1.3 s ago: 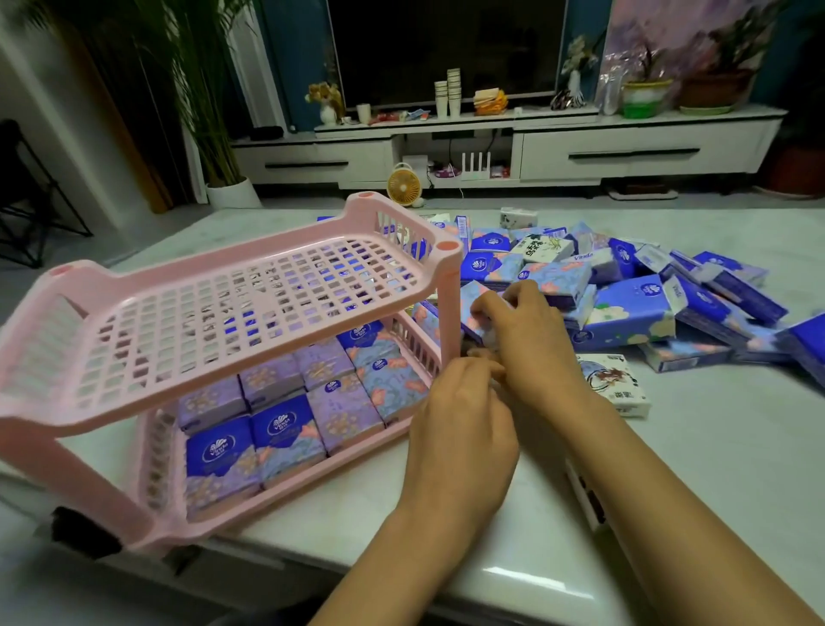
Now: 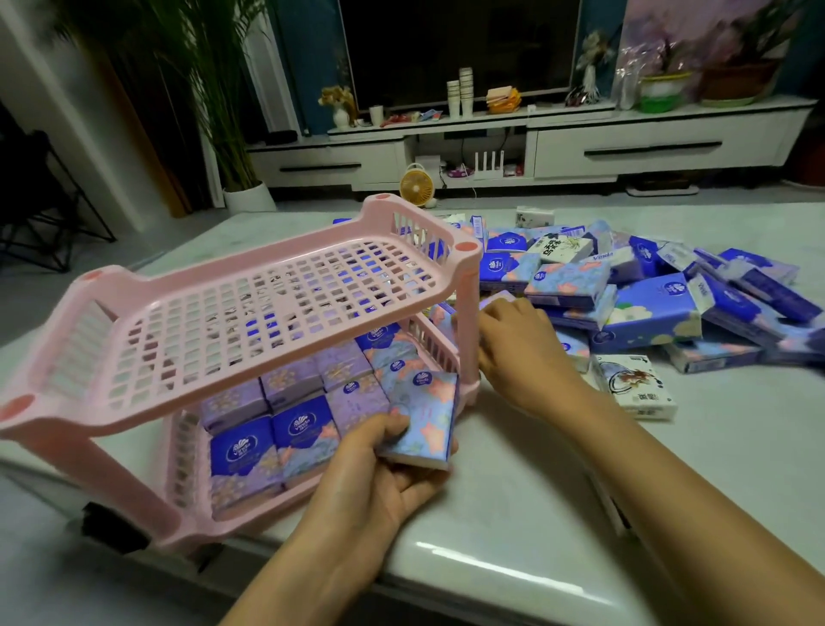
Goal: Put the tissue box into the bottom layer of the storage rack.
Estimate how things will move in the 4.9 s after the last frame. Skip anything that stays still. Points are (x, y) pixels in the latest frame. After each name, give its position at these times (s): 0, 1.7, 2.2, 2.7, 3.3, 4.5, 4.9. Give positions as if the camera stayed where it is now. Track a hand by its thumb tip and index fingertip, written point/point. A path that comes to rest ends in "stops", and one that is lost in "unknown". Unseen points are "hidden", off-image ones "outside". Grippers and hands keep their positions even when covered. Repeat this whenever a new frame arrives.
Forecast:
light blue floral tissue pack: (423, 416) (337, 357) (345, 361) (349, 359) (339, 359) stops
light blue floral tissue pack: hidden (387, 389) (388, 376) (385, 344) hidden hidden hidden
left hand: (416, 420)/(431, 404) (310, 368)/(318, 401) (305, 343)/(313, 384) (321, 355)/(304, 336) (297, 364)/(290, 347) (290, 379)/(273, 341) (297, 382)/(270, 348)
right hand: (463, 320)/(456, 303) (422, 379)/(426, 366) (381, 447)/(389, 406) (389, 382)/(380, 356) (350, 360)/(345, 319) (337, 345)/(329, 309) (326, 364)/(325, 326)

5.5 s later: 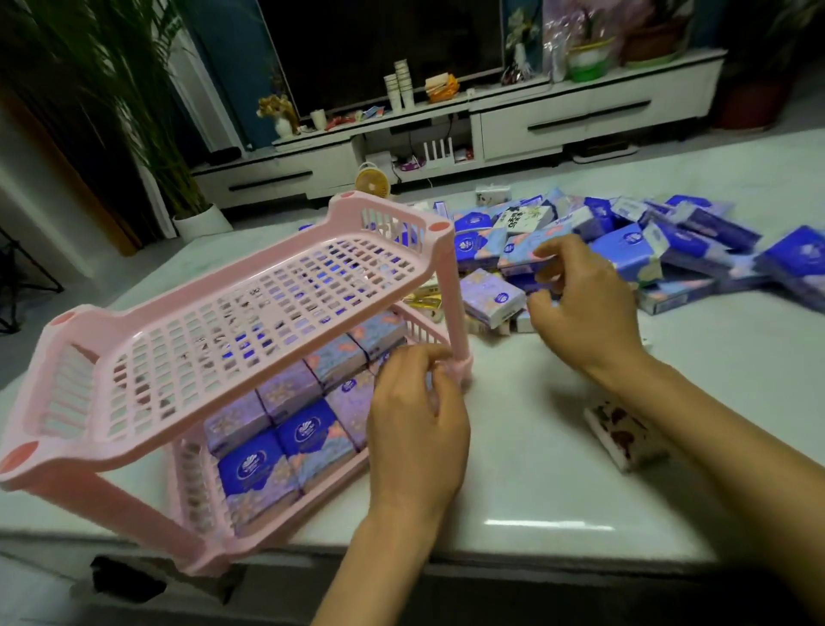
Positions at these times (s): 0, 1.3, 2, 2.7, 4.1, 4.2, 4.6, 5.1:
lilac floral tissue pack: (491, 296) (517, 381) (379, 417) (261, 457) (244, 449) (245, 449) (243, 449) (243, 468)
light blue floral tissue pack: (532, 249) (536, 245) (547, 330) (319, 430) (303, 427) (303, 427) (301, 427) (311, 431)
left hand: (446, 360)/(457, 353) (519, 388)/(524, 372) (355, 412)/(339, 388) (280, 483)/(265, 454) (320, 507)/(273, 454) (320, 508)/(275, 455) (320, 505)/(281, 451) (489, 418)/(472, 351)
right hand: (538, 285)/(537, 250) (522, 251)/(553, 199) (545, 297)/(511, 270) (319, 484)/(323, 435) (322, 463)/(307, 439) (323, 464)/(307, 441) (326, 481)/(308, 448) (487, 331)/(464, 321)

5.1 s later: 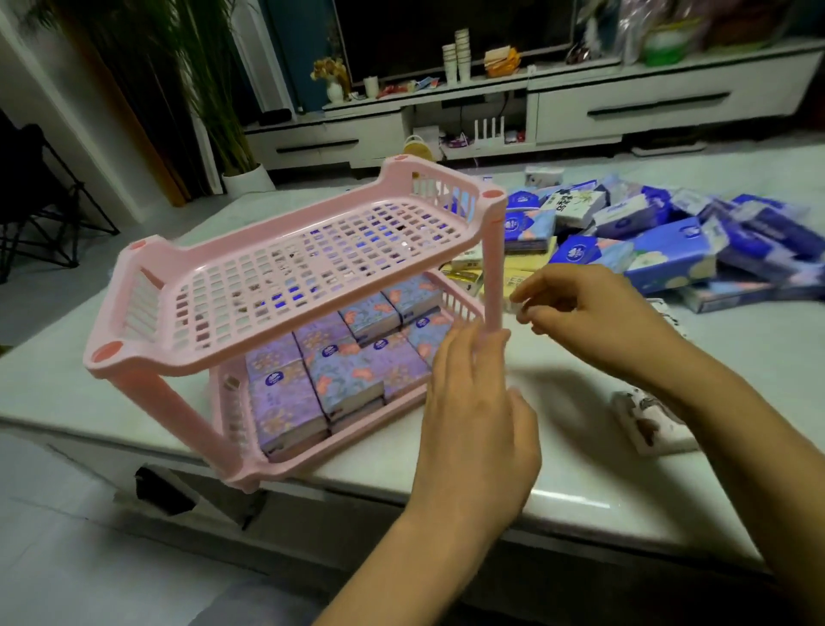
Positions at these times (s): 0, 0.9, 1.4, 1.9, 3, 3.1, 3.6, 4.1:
navy and light blue tissue pack: (590, 254) (616, 296) (600, 327) (614, 326) (386, 355) (383, 351) (399, 356) (394, 352)
navy and light blue tissue pack: (748, 252) (748, 252) (748, 252) (733, 245) (489, 342) (467, 335) (451, 343) (437, 327)
left hand: (518, 384)/(509, 320) (616, 310)/(579, 298) (612, 339)/(580, 329) (622, 346)/(596, 291) (437, 385)/(360, 314) (431, 381)/(363, 315) (418, 371)/(356, 308) (410, 373)/(352, 318)
right hand: (525, 306)/(502, 293) (610, 309)/(614, 266) (600, 352)/(591, 304) (734, 276)/(760, 229) (496, 341)/(488, 302) (479, 351)/(469, 310) (464, 380)/(454, 346) (439, 360)/(437, 351)

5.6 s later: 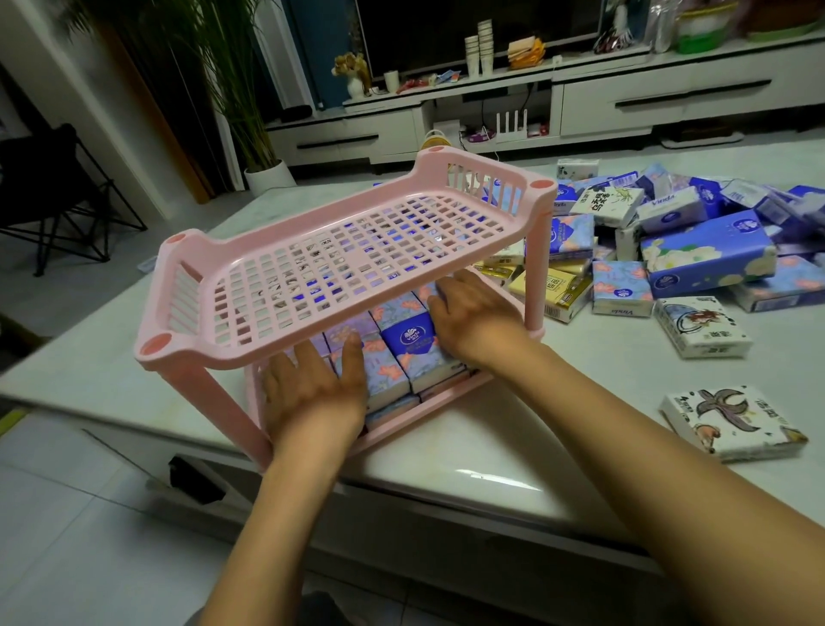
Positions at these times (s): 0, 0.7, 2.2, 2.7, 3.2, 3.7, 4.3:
lilac floral tissue pack: (672, 210) (672, 210) (672, 210) (672, 210) (665, 219) (671, 274) (600, 371)
left hand: (349, 334)/(301, 335) (369, 343)/(320, 330) (589, 380)/(582, 350) (751, 355)/(724, 322) (686, 302)/(687, 270) (710, 322)/(641, 219) (651, 423)/(583, 309)
right hand: (438, 293)/(439, 293) (427, 299)/(440, 291) (775, 262)/(724, 239) (727, 264)/(741, 188) (680, 221)/(673, 188) (677, 242)/(674, 242) (619, 290)/(601, 247)

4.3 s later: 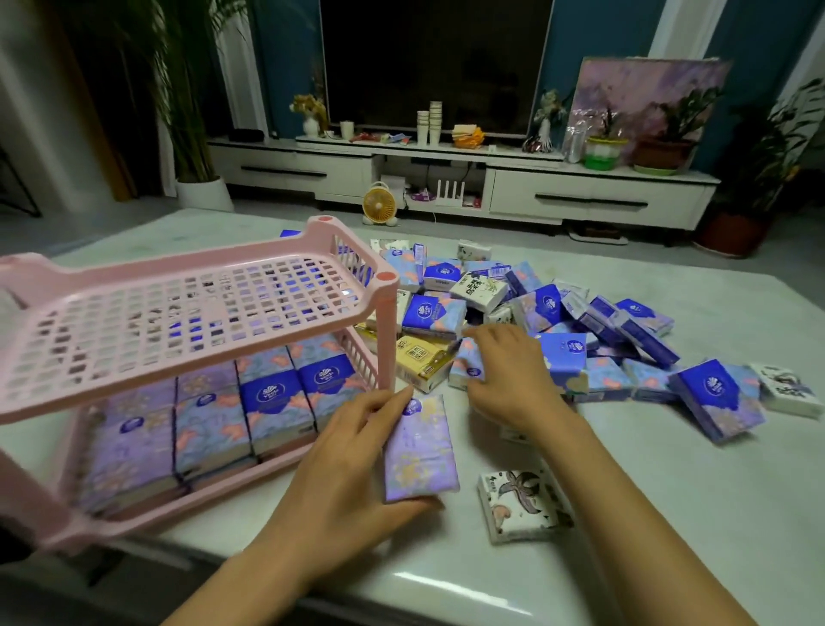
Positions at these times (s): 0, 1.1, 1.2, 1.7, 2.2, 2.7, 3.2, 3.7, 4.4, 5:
lilac floral tissue pack: (419, 447) (355, 493) (348, 487) (285, 453) (198, 382) (142, 392) (142, 389) (141, 390) (144, 385) (138, 388)
light blue floral tissue pack: (469, 363) (407, 449) (405, 450) (381, 478) (267, 394) (251, 378) (205, 380) (202, 381) (195, 381) (194, 381)
left hand: (446, 501)/(417, 387) (379, 551)/(357, 422) (373, 544)/(346, 417) (311, 495)/(276, 392) (207, 392)/(172, 373) (162, 436)/(148, 388) (206, 433)/(163, 427) (186, 434)/(164, 376) (168, 438)/(165, 454) (172, 428)/(155, 380)
right hand: (471, 368)/(464, 327) (402, 510)/(413, 412) (392, 508)/(404, 413) (369, 523)/(342, 423) (264, 425)/(249, 349) (257, 404)/(230, 371) (222, 405)/(216, 365) (225, 389)/(219, 367) (207, 388)/(196, 354) (206, 391)/(190, 354)

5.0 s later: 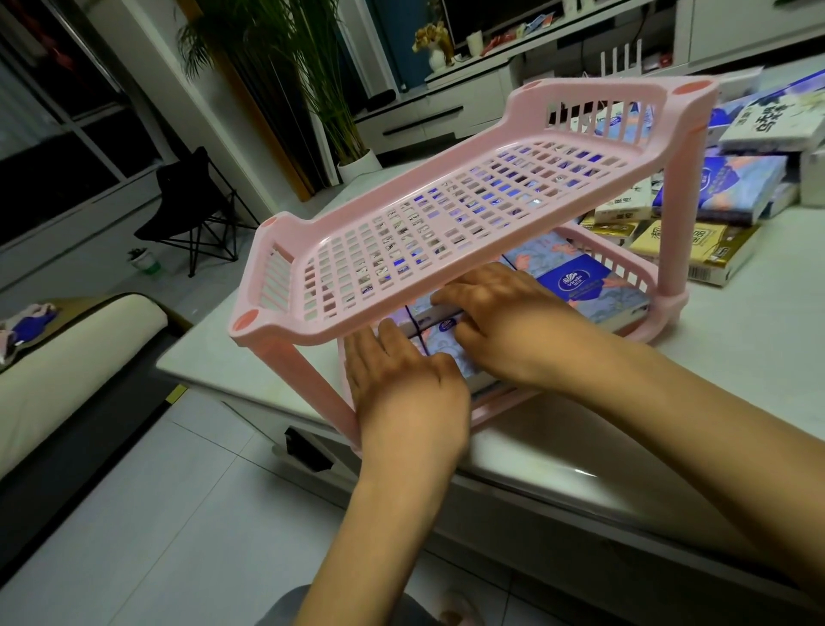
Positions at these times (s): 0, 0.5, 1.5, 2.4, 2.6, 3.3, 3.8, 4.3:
navy and light blue tissue pack: (737, 186) (737, 186) (737, 186) outside outside outside (708, 280) (506, 308)
navy and lilac tissue pack: outside outside outside outside outside outside outside (584, 280)
left hand: (432, 353)/(398, 313) (476, 363)/(449, 310) (819, 317)/outside outside outside outside (703, 272)/(661, 262) (521, 307)/(482, 286)
right hand: (449, 315)/(421, 283) (487, 308)/(450, 281) outside outside outside outside outside (561, 290)/(586, 249)

